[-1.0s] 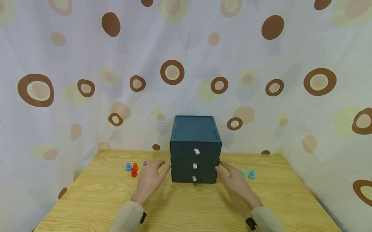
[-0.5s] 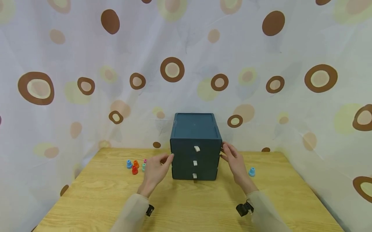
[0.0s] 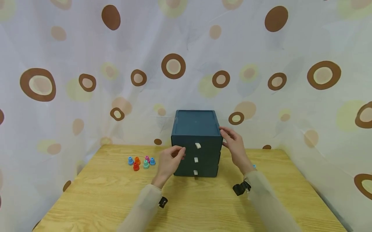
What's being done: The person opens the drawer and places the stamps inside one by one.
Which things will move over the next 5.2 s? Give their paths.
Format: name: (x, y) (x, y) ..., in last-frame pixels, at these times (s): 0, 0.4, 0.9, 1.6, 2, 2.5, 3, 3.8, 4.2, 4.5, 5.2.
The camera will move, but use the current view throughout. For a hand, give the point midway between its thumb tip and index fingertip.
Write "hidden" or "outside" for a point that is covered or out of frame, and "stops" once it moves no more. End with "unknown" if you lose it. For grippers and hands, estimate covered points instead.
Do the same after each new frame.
dark teal drawer with white pull tab: (197, 143) (197, 143) (197, 143) (197, 142) (197, 147) (197, 150) (198, 154) (197, 160) stops
left hand: (190, 149) (195, 147) (201, 144) (204, 145) (203, 150) (203, 153) (204, 158) (203, 166) (203, 169) stops

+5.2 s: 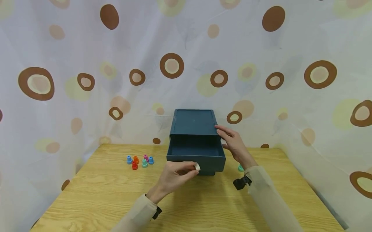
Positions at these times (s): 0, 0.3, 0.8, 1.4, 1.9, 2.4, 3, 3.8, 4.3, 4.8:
mint green stamp: (144, 163) (144, 163) (144, 163) (144, 163) (144, 163) (144, 163) (144, 163) (146, 167) (148, 162) (147, 155)
left hand: (201, 168) (194, 168) (180, 168) (164, 159) (156, 155) (153, 153) (155, 157) (154, 163) (155, 156) (155, 151)

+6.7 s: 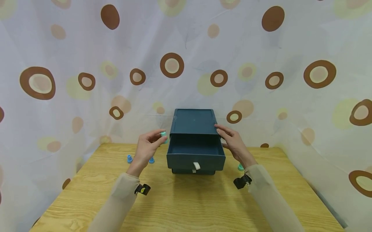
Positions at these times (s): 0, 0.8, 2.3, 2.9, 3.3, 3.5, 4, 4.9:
mint green stamp: (164, 137) (174, 136) (184, 144) (184, 148) stops
left hand: (172, 133) (180, 133) (191, 142) (191, 142) (188, 139) (186, 137) (176, 132) (165, 141)

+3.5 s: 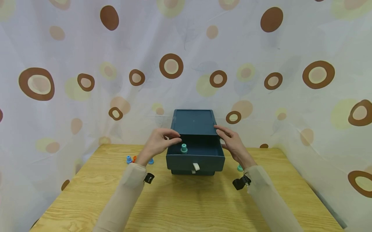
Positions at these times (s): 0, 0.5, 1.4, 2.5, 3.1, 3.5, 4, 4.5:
blue stamp: (151, 162) (151, 162) (151, 162) (151, 162) (151, 162) (150, 162) (151, 158) (152, 154)
left hand: (185, 138) (175, 133) (164, 142) (159, 152) (159, 158) (158, 159) (158, 154) (159, 150)

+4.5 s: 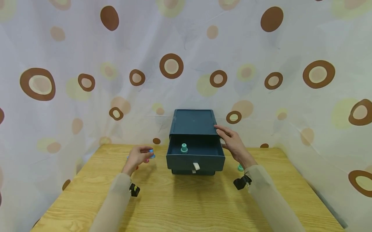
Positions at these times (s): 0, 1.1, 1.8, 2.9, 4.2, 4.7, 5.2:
blue stamp: (152, 154) (155, 143) (156, 138) (169, 133) (192, 137) (194, 140) (195, 144)
left hand: (159, 149) (162, 139) (164, 133) (175, 128) (196, 134) (200, 138) (201, 141)

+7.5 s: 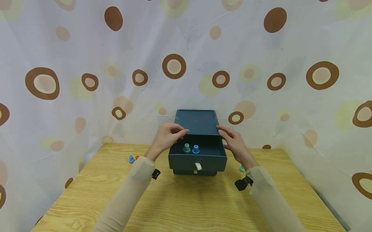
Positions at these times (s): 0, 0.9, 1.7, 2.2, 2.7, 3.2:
left hand: (191, 133) (173, 136) (167, 146) (163, 148) (158, 147) (157, 152)

